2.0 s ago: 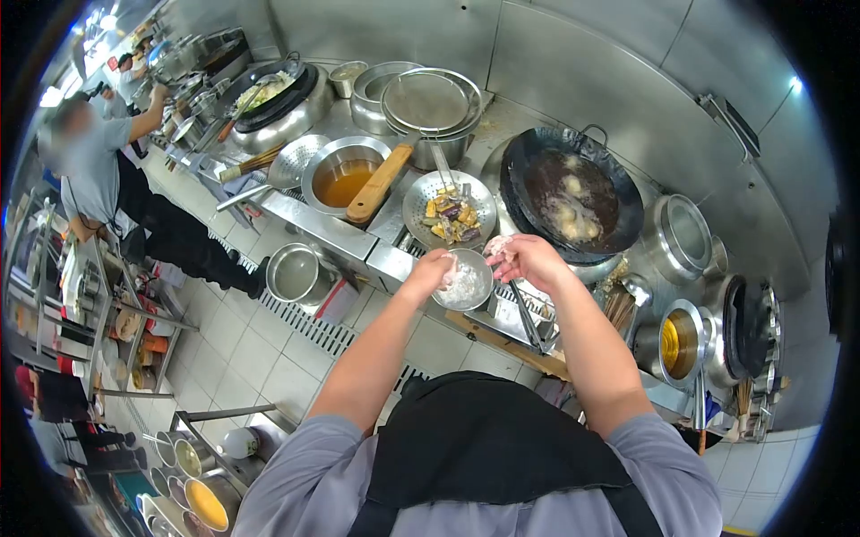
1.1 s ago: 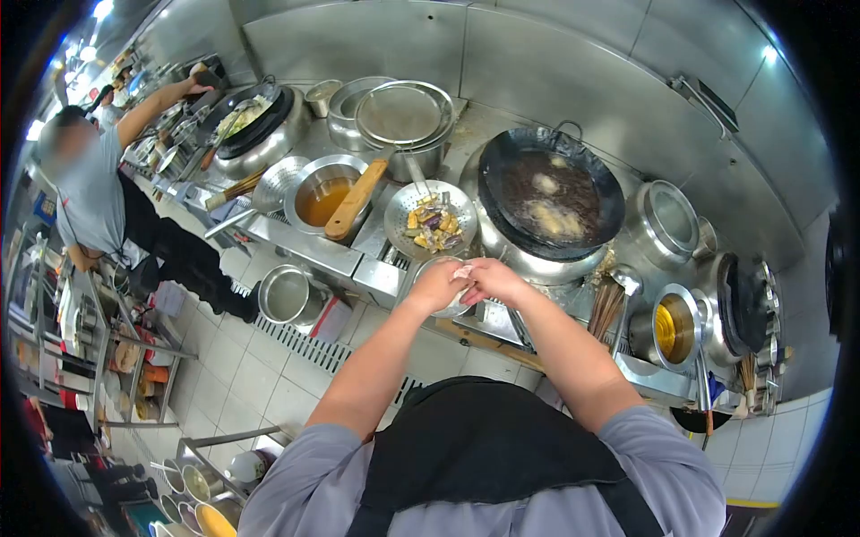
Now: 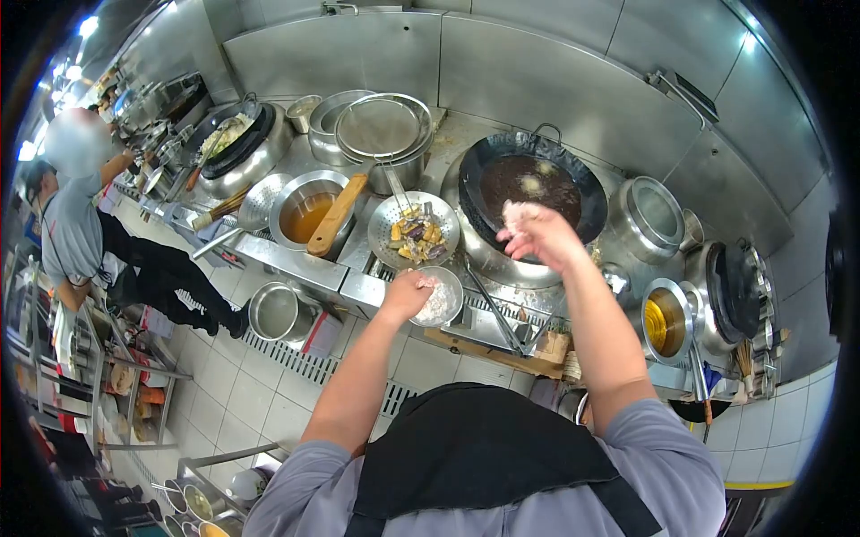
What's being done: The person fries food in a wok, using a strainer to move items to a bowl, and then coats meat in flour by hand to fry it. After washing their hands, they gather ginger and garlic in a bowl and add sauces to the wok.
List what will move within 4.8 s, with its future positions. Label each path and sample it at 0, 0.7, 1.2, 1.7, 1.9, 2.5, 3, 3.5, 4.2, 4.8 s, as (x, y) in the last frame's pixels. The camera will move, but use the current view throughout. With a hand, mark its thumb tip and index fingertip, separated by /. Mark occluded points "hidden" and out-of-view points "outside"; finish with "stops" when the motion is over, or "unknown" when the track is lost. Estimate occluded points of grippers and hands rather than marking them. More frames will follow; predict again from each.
flour-coated meat pieces: (426, 282) (441, 253) (436, 271) (420, 275) (421, 281) (413, 285) (410, 296) (393, 289) (393, 304) (437, 280)
left hand: (430, 286)/(424, 283) (449, 262)/(447, 259) (432, 273)/(433, 264) (418, 271)/(421, 270) (421, 273)/(425, 273) (419, 284)/(417, 286) (416, 300)/(414, 297) (399, 299)/(395, 279) (399, 309)/(394, 294) (423, 282)/(422, 273)
right hand: (519, 217)/(509, 219) (474, 213)/(467, 231) (435, 252)/(431, 269) (489, 218)/(489, 223) (541, 185)/(535, 182) (561, 196)/(567, 213) (501, 171)/(505, 171) (432, 294)/(434, 288) (430, 294)/(431, 292) (442, 264)/(436, 273)

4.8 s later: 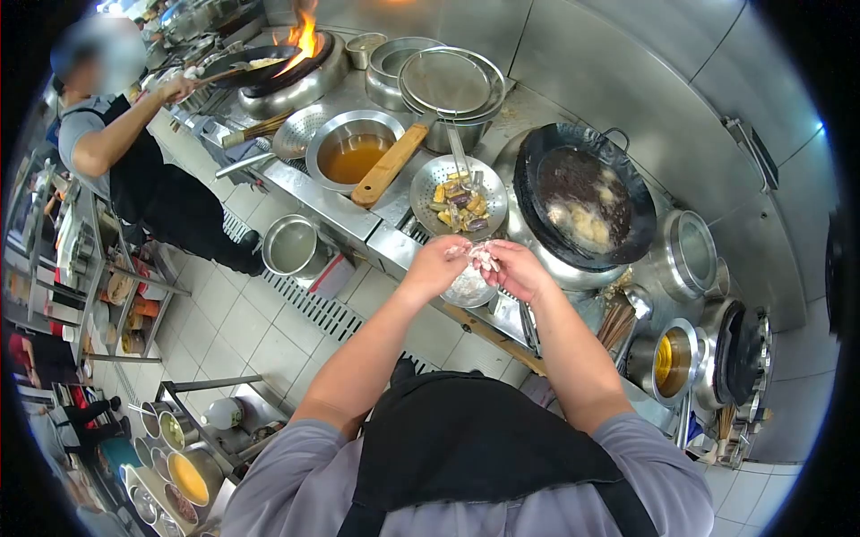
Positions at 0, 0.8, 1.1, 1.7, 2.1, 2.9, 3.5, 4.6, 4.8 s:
flour-coated meat pieces: (480, 259) (459, 263) (465, 275) (445, 283) (454, 278) (465, 238) (475, 271) (493, 233) (491, 226)
left hand: (464, 258)/(465, 248) (462, 273)/(460, 268) (467, 279)/(464, 275) (451, 285)/(448, 279) (459, 281)/(454, 273) (473, 243)/(467, 237) (484, 265)/(485, 264) (490, 231)/(506, 228) (488, 231)/(500, 226)
right hand: (489, 245)/(480, 252) (572, 214)/(570, 220) (556, 160)/(555, 172) (552, 176)/(557, 188) (552, 186)/(559, 190) (510, 244)/(510, 251) (644, 224)/(645, 225) (501, 251)/(508, 240) (497, 248)/(502, 241)

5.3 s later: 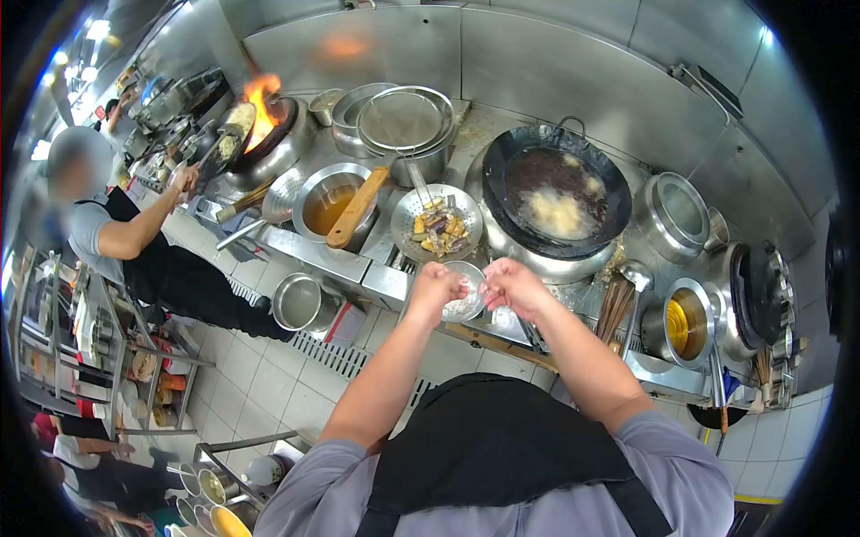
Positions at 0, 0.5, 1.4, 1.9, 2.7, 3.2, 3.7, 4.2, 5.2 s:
small steel bowl: (458, 291) (458, 291) (458, 291) (458, 291) (458, 291) (458, 291) (458, 291) (456, 290) (559, 439)
flour-coated meat pieces: (458, 283) (477, 273) (500, 260) hidden hidden (453, 310) hidden hidden hidden
left hand: (455, 270)/(454, 268) (471, 264)/(479, 271) (500, 271)/(496, 257) (495, 281)/(493, 276) (433, 282)/(438, 276) (451, 278)/(457, 293) (473, 279)/(466, 279) (467, 296)/(469, 297) (547, 437)/(548, 439)
right hand: (490, 271)/(492, 276) (481, 284)/(480, 285) (509, 258)/(507, 262) (494, 281)/(500, 283) (501, 269)/(496, 270) (540, 254)/(525, 229) (595, 213)/(595, 211) (598, 226)/(594, 213) (573, 491)/(578, 492)

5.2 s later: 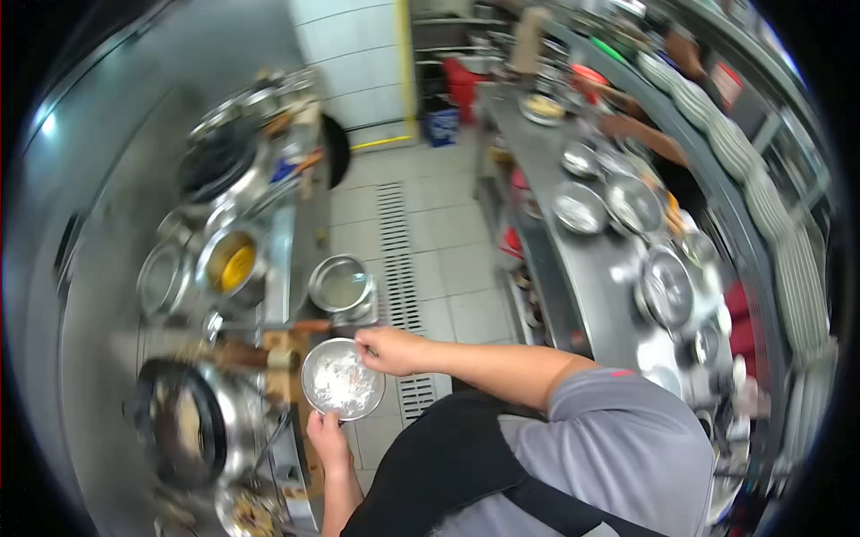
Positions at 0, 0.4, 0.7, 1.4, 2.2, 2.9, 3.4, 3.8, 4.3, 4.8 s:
small steel bowl: (343, 380) (521, 280) (677, 273) (713, 366) hidden hidden hidden hidden hidden hidden
left hand: (333, 410)/(336, 405) (456, 279)/(452, 283) (423, 261)/(421, 267) (396, 241)/(393, 248) (176, 395)/(175, 398) (133, 368)/(126, 376) (257, 296)/(255, 313) (247, 247)/(241, 256) (181, 284)/(180, 288) (177, 305)/(180, 302)
right hand: (367, 359)/(370, 347) (558, 271)/(555, 257) (693, 281)/(697, 272) (720, 353)/(723, 357) (400, 148)/(398, 145) (308, 136)/(307, 137) (262, 149)/(261, 155) (233, 203)/(232, 207) (164, 284)/(167, 287) (164, 287)/(166, 291)

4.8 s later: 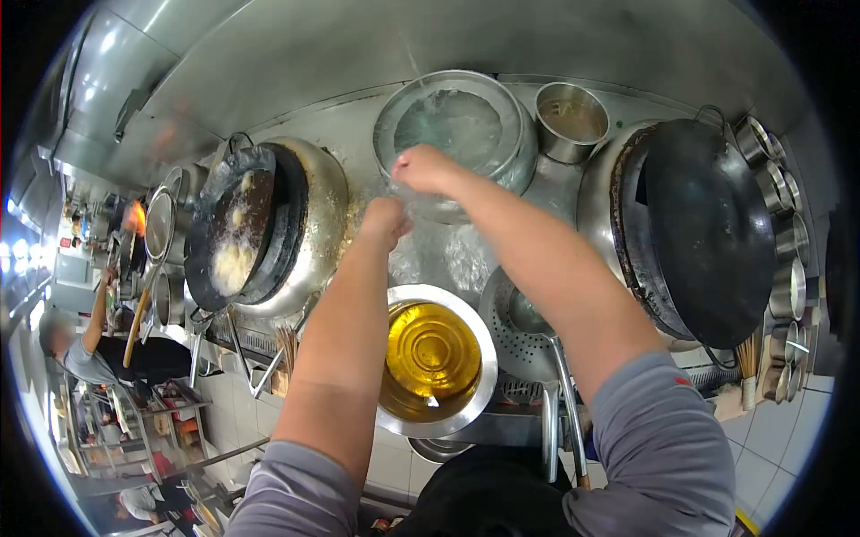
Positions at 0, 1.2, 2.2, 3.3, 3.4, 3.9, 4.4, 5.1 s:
long steel ladle with wooden grip: (564, 383) (564, 383) (564, 383) (564, 383) (564, 383) (564, 383) (608, 371) (279, 275)
left hand: (399, 198)/(405, 203) (401, 202)/(401, 197) (373, 191)/(381, 189) (393, 182)/(411, 187) (396, 183)/(409, 193) (326, 264)/(317, 258) (260, 426)/(266, 417) (237, 442)/(241, 445)
right hand: (415, 171)/(416, 170) (412, 166)/(414, 164) (388, 185)/(393, 171) (404, 234)/(393, 219) (426, 249)/(402, 228) (607, 469)/(615, 471) (601, 492)/(607, 488) (248, 440)/(218, 388)

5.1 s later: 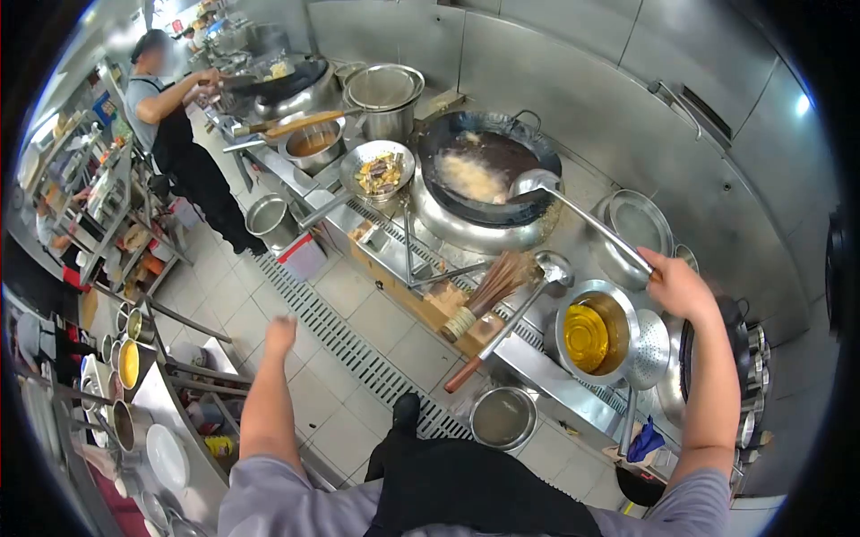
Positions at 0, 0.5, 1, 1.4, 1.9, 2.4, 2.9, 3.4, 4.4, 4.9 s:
perforated steel strainer: (376, 169) (376, 169) (365, 172) (317, 215) (639, 263) (677, 308) (602, 238) (344, 192) (414, 187) (414, 187)
long steel ladle with wooden grip: (595, 226) (564, 204) (585, 239) (669, 326) (670, 373) (660, 404) (668, 403) (675, 357) (728, 412) (632, 391)
fried eggplant and potato pieces: (379, 173) (379, 173) (368, 176) (320, 218) (629, 259) (653, 342) (645, 361) stops
left hand: (294, 318)/(287, 325) (324, 228)/(313, 226) (350, 225)/(344, 227) (302, 311)/(297, 313) (594, 381)/(587, 372) (631, 354)/(627, 346) (528, 358)/(519, 359) (320, 265)/(314, 268) (339, 366)/(346, 382) (431, 516)/(423, 523)
right hand: (657, 281)/(643, 247) (583, 276)/(587, 242) (589, 323)/(596, 294) (655, 399)/(663, 376) (674, 438)/(672, 419) (654, 445)/(654, 442) (641, 458)/(648, 443) (647, 423)/(655, 407) (690, 481)/(694, 467) (656, 450)/(652, 442)

